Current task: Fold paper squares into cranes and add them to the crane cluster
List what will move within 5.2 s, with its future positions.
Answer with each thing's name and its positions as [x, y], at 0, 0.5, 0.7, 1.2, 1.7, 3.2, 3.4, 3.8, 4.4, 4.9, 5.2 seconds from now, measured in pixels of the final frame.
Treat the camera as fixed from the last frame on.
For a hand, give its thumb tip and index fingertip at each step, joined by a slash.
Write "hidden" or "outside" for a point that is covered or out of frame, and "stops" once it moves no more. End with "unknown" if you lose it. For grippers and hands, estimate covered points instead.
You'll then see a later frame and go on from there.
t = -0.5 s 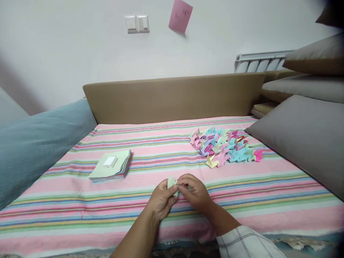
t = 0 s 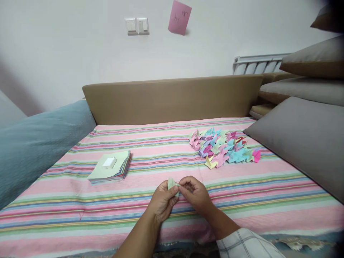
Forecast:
light green paper crane: [173, 185] [170, 185] [171, 185] [177, 181] [181, 187] stops
left hand: [179, 186]/[176, 184] [176, 185]/[173, 184] [176, 184]/[174, 184] [177, 185]/[170, 180] [181, 192]/[172, 187] [175, 186]/[177, 194] [176, 186]/[179, 194] [178, 188]/[181, 192] [175, 185]/[175, 187] [176, 185]/[178, 185] [177, 185]/[178, 185]
right hand: [179, 187]/[181, 185] [174, 192]/[177, 194] [173, 193]/[177, 195] [178, 186]/[183, 193] [182, 187]/[181, 177] [180, 186]/[180, 184] [181, 184]/[181, 182] [181, 183]/[181, 181] [182, 180]/[180, 183] [181, 181]/[179, 185] [181, 181]/[178, 186]

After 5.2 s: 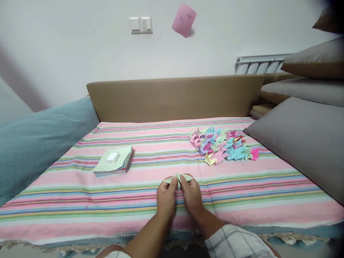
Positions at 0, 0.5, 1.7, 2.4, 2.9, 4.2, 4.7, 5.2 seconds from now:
light green paper crane: [178, 180] [177, 181] [176, 177] [178, 183] hidden hidden [270, 159] [270, 159]
left hand: [177, 178]/[178, 179] [175, 176]/[175, 181] [169, 174]/[170, 177] [168, 180]/[173, 181] [170, 179]/[171, 177] [169, 193]/[172, 193] [116, 164]/[117, 165] [123, 163]/[117, 163]
right hand: [180, 175]/[178, 180] [181, 174]/[179, 181] [186, 169]/[185, 172] [183, 183]/[181, 182] unknown

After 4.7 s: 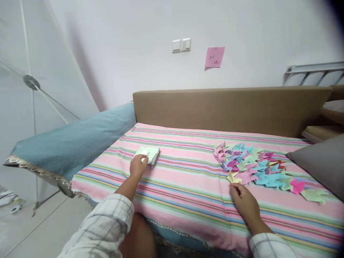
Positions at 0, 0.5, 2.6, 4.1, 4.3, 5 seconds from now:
light green paper square: [149, 153] [149, 153] [161, 140] [197, 194] [197, 190] [197, 188]
left hand: [149, 159]/[149, 159] [153, 158]/[148, 157] [161, 149]/[163, 146] [183, 200]/[181, 197] [185, 198]/[179, 196] [182, 191]/[177, 196]
right hand: [232, 188]/[230, 186] [230, 189]/[228, 187] [232, 188]/[228, 187] [221, 207]/[215, 202] [217, 204]/[217, 203] [217, 197]/[219, 202]

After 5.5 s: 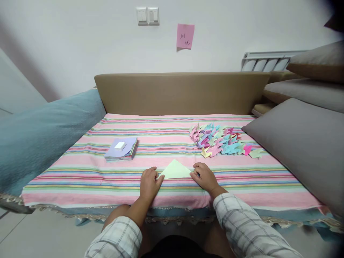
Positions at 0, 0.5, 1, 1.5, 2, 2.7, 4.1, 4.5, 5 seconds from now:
left hand: [162, 176]/[158, 180] [160, 175]/[158, 177] [160, 175]/[158, 177] [160, 175]/[158, 178] [160, 175]/[158, 178] [175, 189]/[180, 182] [183, 192]/[182, 177] stops
right hand: [192, 173]/[196, 177] [193, 173]/[196, 175] [194, 173]/[194, 173] [196, 174]/[193, 174] [197, 175]/[193, 174] [197, 175]/[193, 174] [188, 186]/[184, 178] [194, 174]/[194, 178] [191, 175]/[195, 177]

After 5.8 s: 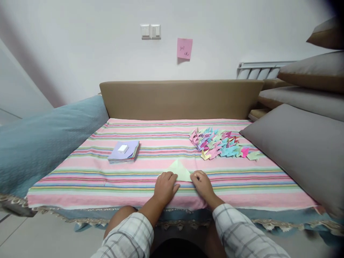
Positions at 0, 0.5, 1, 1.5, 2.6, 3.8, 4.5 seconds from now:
light green paper square: [180, 171] [176, 178] [172, 177] stops
left hand: [179, 185]/[178, 178] [170, 181]/[175, 180] [168, 182]/[168, 183] [169, 177]/[165, 183] [168, 178]/[170, 171] stops
right hand: [191, 175]/[195, 182] [189, 186]/[187, 182] [183, 181]/[183, 180] [180, 174]/[183, 179] [179, 175]/[184, 179] [180, 179]/[178, 174] [184, 183]/[181, 180]

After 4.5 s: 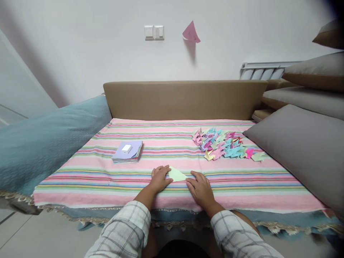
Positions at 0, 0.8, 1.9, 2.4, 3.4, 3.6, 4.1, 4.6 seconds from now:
left hand: [171, 180]/[172, 171] [172, 181]/[172, 170] [172, 181]/[168, 166] [172, 181]/[167, 165] [171, 180]/[169, 176] [171, 180]/[169, 177] [172, 179]/[170, 174] [173, 177]/[172, 172]

